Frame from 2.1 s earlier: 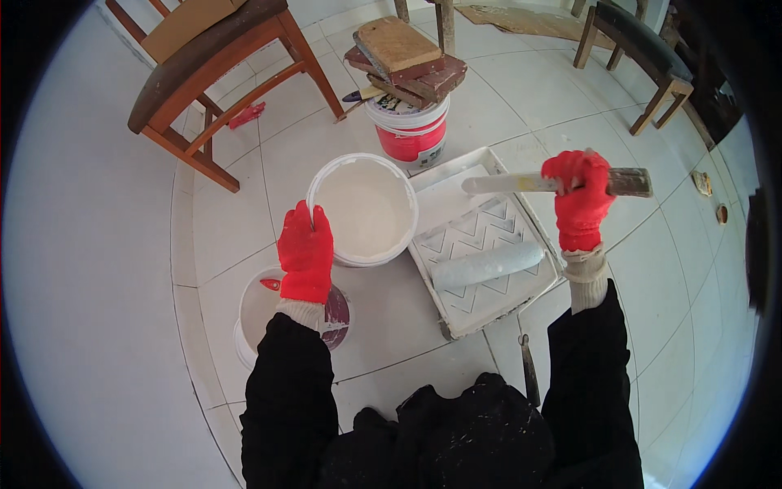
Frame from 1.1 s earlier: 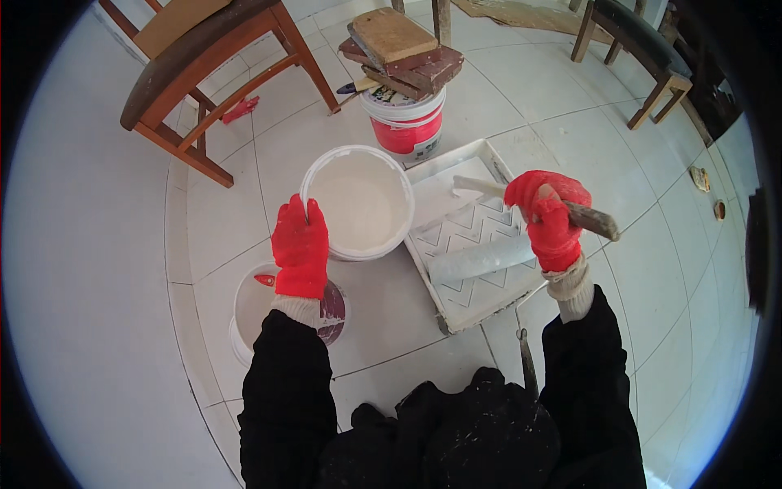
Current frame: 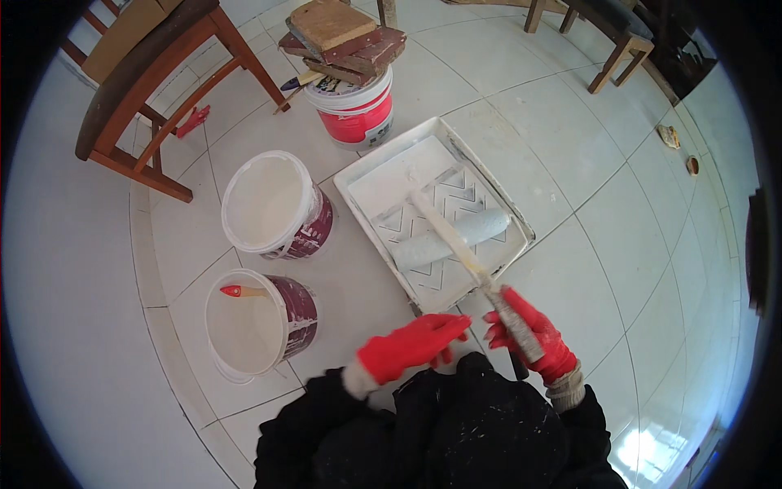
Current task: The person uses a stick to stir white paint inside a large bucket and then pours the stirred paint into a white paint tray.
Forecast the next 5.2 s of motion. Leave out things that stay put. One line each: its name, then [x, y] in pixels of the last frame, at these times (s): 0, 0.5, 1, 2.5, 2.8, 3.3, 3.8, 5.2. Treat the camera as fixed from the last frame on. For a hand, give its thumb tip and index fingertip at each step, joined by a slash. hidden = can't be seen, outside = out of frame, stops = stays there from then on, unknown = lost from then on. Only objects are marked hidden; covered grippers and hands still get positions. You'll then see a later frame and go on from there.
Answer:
long wooden stirring stick: [462, 251] [465, 245] [488, 271] [508, 262] [533, 238] [530, 254] [538, 278] [522, 243]
left hand: [457, 314]/[464, 310] [500, 303]/[504, 304] [526, 316]/[531, 316] [516, 307]/[515, 295] [512, 308]/[511, 297] [511, 304]/[507, 291] stops
right hand: [510, 324]/[501, 289] [504, 325]/[510, 285] [543, 350]/[531, 342] [552, 344]/[557, 317] [581, 344]/[579, 312] [590, 345]/[582, 314] [586, 356]/[577, 333] [568, 324]/[569, 313]

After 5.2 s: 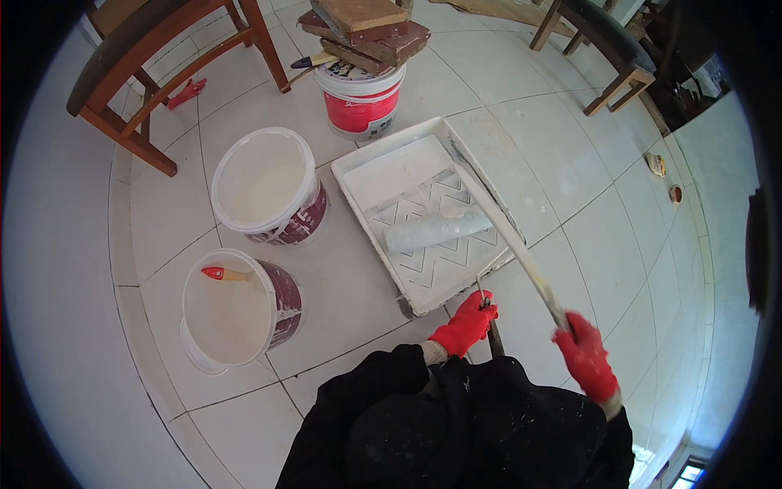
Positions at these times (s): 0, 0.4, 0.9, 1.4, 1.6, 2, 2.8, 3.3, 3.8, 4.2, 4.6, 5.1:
long wooden stirring stick: [517, 248] [494, 240] [543, 272] [504, 211] [489, 237] [522, 298] [550, 263] [451, 226] [349, 163] [358, 221] [341, 178] [361, 158]
white and purple paint bucket: [269, 187] [269, 187] [269, 187] [269, 187] [269, 187] [269, 187] [269, 187] [269, 187] [305, 186] [324, 191] [328, 195] [331, 196]
left hand: [494, 304]/[491, 294] [494, 304]/[492, 297] [497, 304]/[495, 295] [495, 303]/[494, 295] [493, 304]/[491, 295] [496, 304]/[493, 295] [499, 329]/[488, 315] [225, 184]/[220, 192] [250, 182]/[243, 185] [270, 183]/[260, 182] [277, 189]/[267, 183] [284, 190]/[273, 180]
right hand: [557, 328]/[557, 318] [548, 318]/[551, 284] [611, 347]/[609, 309] [561, 298]/[556, 261] [539, 317]/[523, 284] [580, 385]/[579, 350] [607, 364]/[596, 330] [564, 330]/[537, 295] [444, 173]/[408, 148] [444, 204]/[402, 190] [424, 181]/[391, 163] [441, 171]/[398, 152]

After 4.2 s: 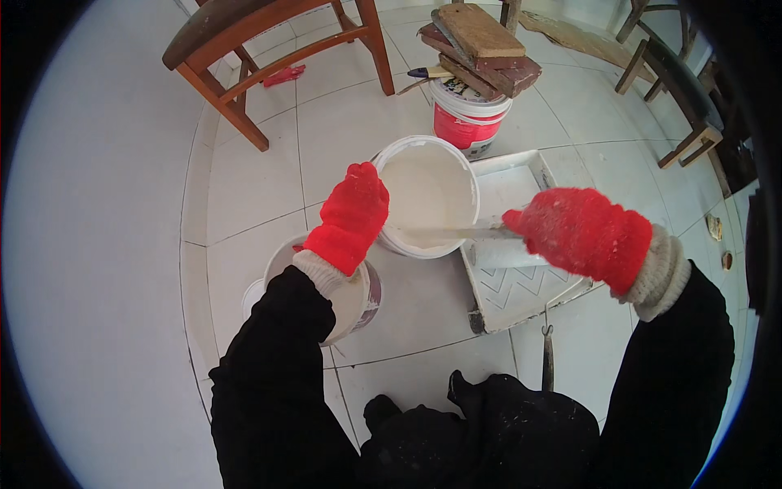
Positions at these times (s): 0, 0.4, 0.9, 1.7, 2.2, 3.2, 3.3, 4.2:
long wooden stirring stick: [464, 233] [455, 192] [481, 179] [482, 169] [491, 206] [493, 196] [495, 187] [511, 240]
white and purple paint bucket: [424, 198] [429, 203] [432, 205] [436, 202] [438, 212] [441, 207] [441, 207] [437, 200]
left hand: [377, 180]/[366, 177] [385, 187]/[375, 179] [391, 189]/[382, 178] [400, 186]/[391, 179] [409, 191]/[400, 179] unknown
right hand: [540, 234]/[510, 215] [525, 210]/[502, 188] [544, 205]/[515, 181] [540, 186]/[521, 166] [558, 230]/[540, 196] [553, 223]/[519, 198] [549, 224]/[521, 200] [562, 251]/[555, 251]

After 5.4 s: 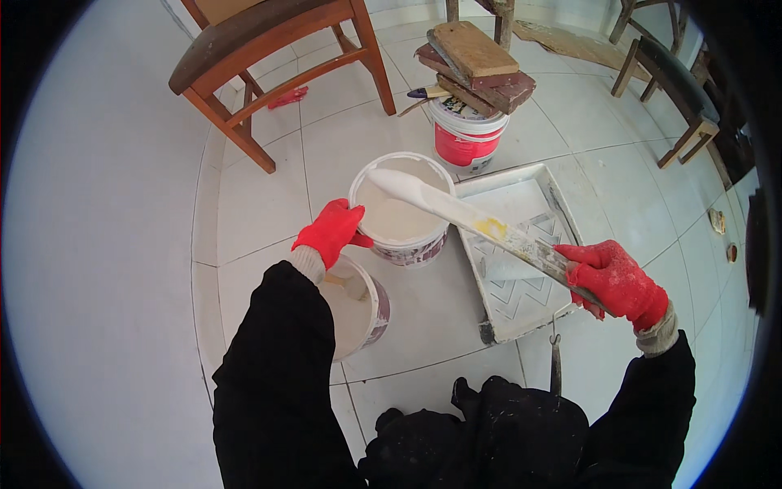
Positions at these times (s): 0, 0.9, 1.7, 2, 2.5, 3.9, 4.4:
long wooden stirring stick: [489, 227] [525, 207] [576, 239] [552, 245] [554, 261] stops
round bucket lid with printed label: [266, 328] [266, 328] [266, 328] [266, 328] [266, 328] [240, 338] [410, 203]
left hand: [359, 202]/[361, 210] [374, 224]/[370, 227] [386, 259]/[379, 238] [300, 271]/[270, 242] [262, 360]/[254, 355] [216, 373]/[216, 353] [354, 196]/[337, 179]
right hand: [570, 263]/[554, 252] [618, 270]/[594, 255] [635, 293]/[625, 267] [601, 293]/[592, 269] [500, 388]/[480, 372] [283, 339]/[279, 331] [441, 242]/[422, 220]

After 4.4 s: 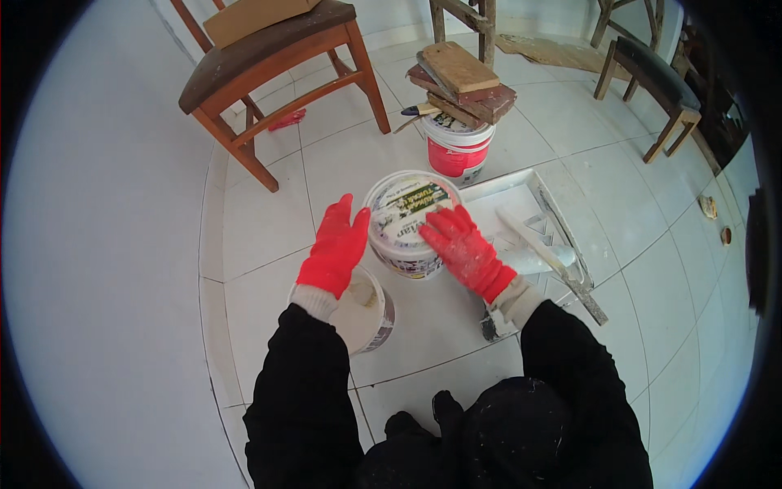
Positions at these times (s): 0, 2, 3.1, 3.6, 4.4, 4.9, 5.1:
round bucket lid with printed label: [413, 210] hidden [352, 201] stops
paint roller: [535, 260] [535, 260] [535, 260] [535, 260] [530, 277] stops
left hand: [363, 205]/[346, 191] [380, 236]/[378, 175] [380, 192]/[366, 162] [550, 351]/[547, 349] [565, 349]/[564, 358] [560, 350]/[559, 357] [556, 348]/[555, 355]
right hand: [443, 246]/[424, 225] [352, 205]/[353, 180] [567, 314]/[580, 283] [586, 293]/[579, 282] [584, 300]/[580, 278] [574, 294]/[572, 273] [585, 300]/[579, 279]

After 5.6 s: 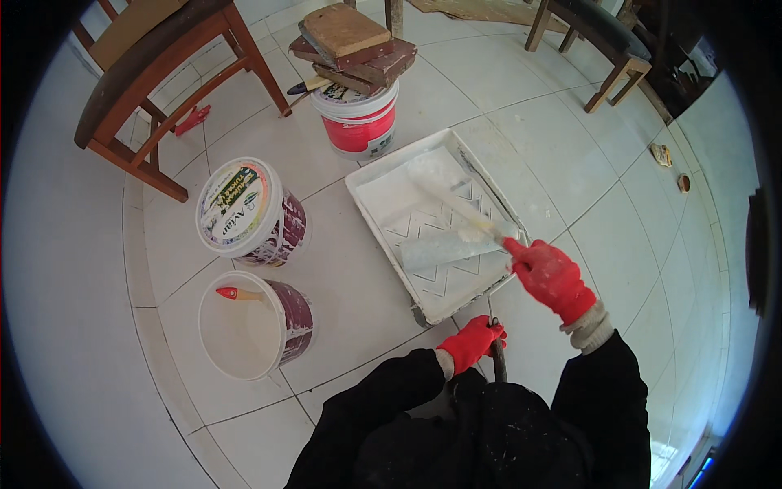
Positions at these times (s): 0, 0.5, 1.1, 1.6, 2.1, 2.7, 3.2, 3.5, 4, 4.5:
long wooden stirring stick: [470, 214] [464, 240] [462, 222] [440, 236] [439, 223] [449, 232] [455, 216] [455, 217] [437, 238] [456, 218]
left hand: [500, 322]/[500, 327] [470, 311]/[479, 317] [442, 306]/[454, 308] [437, 305]/[455, 309] [451, 299]/[470, 302] [446, 305]/[466, 308] [442, 306]/[463, 309] [442, 306]/[463, 309] [447, 303]/[467, 306] [452, 301]/[472, 305]
right hand: [518, 267]/[510, 244] [516, 277]/[509, 256] [506, 272]/[500, 248] [513, 278]/[499, 256] [518, 270]/[503, 247] [513, 284]/[501, 261] [508, 269]/[499, 247] [511, 271]/[503, 248] [508, 278]/[495, 253] [520, 261]/[506, 238]

